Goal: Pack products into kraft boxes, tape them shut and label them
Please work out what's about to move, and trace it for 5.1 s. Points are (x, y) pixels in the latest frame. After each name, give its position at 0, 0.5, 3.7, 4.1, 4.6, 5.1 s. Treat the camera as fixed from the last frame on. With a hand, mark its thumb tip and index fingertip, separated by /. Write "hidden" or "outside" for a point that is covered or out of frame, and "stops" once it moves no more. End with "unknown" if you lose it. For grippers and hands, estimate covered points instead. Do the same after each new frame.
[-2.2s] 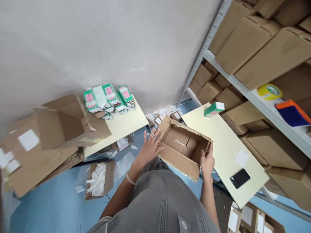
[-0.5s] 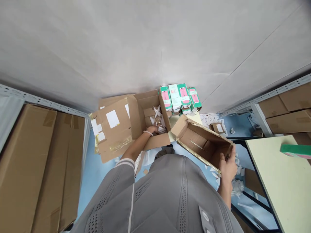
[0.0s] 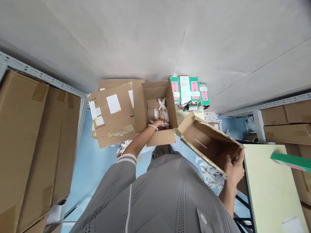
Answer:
small kraft box: (210, 145) (212, 147) (218, 151) (214, 147) (224, 156) (252, 190)
bunch of white paper strips: hidden hidden hidden (160, 94) (224, 162) hidden
right hand: (227, 155)/(243, 153) (231, 160)/(248, 158) (238, 168)/(254, 169) (237, 165)/(253, 163) (244, 173)/(258, 170) (268, 217)/(284, 218)

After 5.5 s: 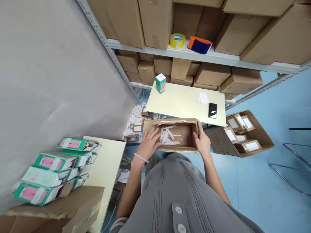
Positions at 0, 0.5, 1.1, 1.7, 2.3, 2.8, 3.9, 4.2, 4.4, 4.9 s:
small kraft box: (173, 135) (183, 117) (182, 96) (185, 98) (182, 99) (182, 99) (183, 99) (183, 100) (184, 98) (186, 91)
green and pink product box: (161, 83) (161, 83) (161, 83) (161, 83) (161, 83) (162, 83) (153, 80) (155, 70) (165, 66) (183, 87)
left hand: (161, 143)/(163, 134) (174, 124)/(177, 114) (177, 104)/(178, 89) (181, 102)/(179, 91) (168, 81)/(165, 74) (164, 81)/(163, 74) (154, 79)/(153, 72) (155, 69)/(151, 61) (160, 66)/(155, 55) (175, 82)/(170, 76)
right hand: (196, 133)/(200, 122) (202, 118)/(208, 110) (198, 99)/(202, 92) (193, 100)/(196, 92) (192, 103)/(194, 92) (193, 103)/(194, 93) (193, 103)/(193, 94) (192, 103)/(193, 94) (192, 100)/(194, 94) (200, 85)/(199, 84)

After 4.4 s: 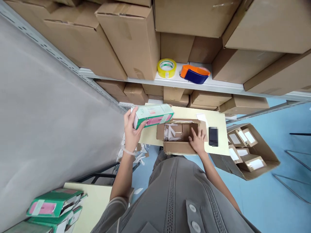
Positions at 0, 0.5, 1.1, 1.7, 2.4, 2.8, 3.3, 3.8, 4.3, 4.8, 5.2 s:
small kraft box: (181, 134) (183, 131) (183, 131) (183, 131) (182, 131) (182, 132) (183, 132) (184, 130) (184, 128) (184, 129) (183, 131)
green and pink product box: (154, 116) (179, 132) (182, 135) (182, 134) (185, 135) stops
left hand: (146, 122)/(138, 107) (168, 132)/(161, 121) (170, 132)/(170, 131) (173, 133)/(171, 130) (170, 142)/(168, 134) (171, 149)/(158, 137) (173, 150)/(171, 140) (174, 140)/(169, 127) (174, 127)/(169, 115) (174, 129)/(169, 115) (171, 122)/(168, 115)
right hand: (191, 136)/(192, 128) (201, 134)/(198, 126) (198, 133)/(197, 135) (192, 130)/(196, 127) (195, 123)/(195, 114) (188, 120)/(189, 112) (187, 120)/(189, 112) (190, 121)/(191, 112) (203, 129)/(206, 118) (203, 139)/(209, 129) (201, 149)/(201, 134)

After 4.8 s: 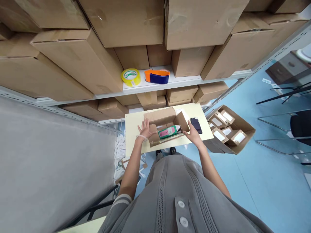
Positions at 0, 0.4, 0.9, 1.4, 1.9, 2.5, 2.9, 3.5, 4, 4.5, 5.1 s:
left hand: (157, 130)/(148, 119) (152, 125)/(148, 119) (152, 126)/(148, 119) unknown
right hand: (184, 131)/(186, 120) (185, 140)/(181, 127) (179, 141)/(176, 134) (178, 147)/(176, 134) (180, 133)/(179, 128) (179, 128)/(183, 121) (179, 129)/(183, 123) (178, 129)/(183, 124) (179, 129)/(182, 125) (180, 129)/(179, 131) (178, 106)/(179, 111)

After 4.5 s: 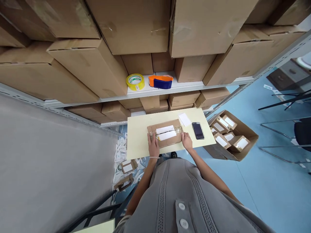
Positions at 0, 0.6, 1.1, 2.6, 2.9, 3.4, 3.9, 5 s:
orange and blue tape dispenser: (161, 82) (161, 82) (159, 82) (173, 125) (173, 126) (174, 127) (170, 124) (174, 118)
empty tape roll: hidden hidden hidden hidden (174, 133) (175, 134) hidden (179, 123)
left hand: (156, 140)/(154, 133) (151, 136)/(151, 129) (151, 137)/(152, 129) (152, 135)/(152, 129) (160, 121)/(162, 120) unknown
right hand: (182, 133)/(181, 135) (180, 110)/(181, 115) (161, 85)/(163, 81) (182, 125)/(180, 130) (182, 125)/(181, 130) (182, 126)/(181, 131) (178, 120)/(178, 126) (178, 111)/(184, 116)

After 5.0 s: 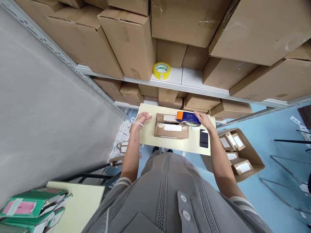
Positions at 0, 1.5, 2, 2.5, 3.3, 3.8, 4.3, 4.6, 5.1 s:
orange and blue tape dispenser: (188, 118) (186, 123) (187, 123) (197, 124) (206, 133) (203, 137) (195, 137) (190, 135) (175, 134)
empty tape roll: (191, 124) hidden (191, 129) (201, 129) (206, 140) (201, 143) (191, 143) (186, 142) (169, 144)
left hand: (151, 117)/(148, 115) (164, 118)/(159, 114) (162, 119)/(157, 113) (162, 119)/(156, 113) (162, 119)/(156, 113) (161, 117)/(157, 112) (183, 136)/(183, 129) (183, 138)/(185, 133) (166, 139)/(169, 133)
right hand: (195, 112)/(198, 119) (188, 118)/(190, 122) (186, 115)/(190, 119) (196, 116)/(201, 123) (210, 126)/(211, 133) (207, 131)/(202, 136) (200, 132)/(193, 135) (196, 133)/(189, 143) (182, 133)/(177, 135)

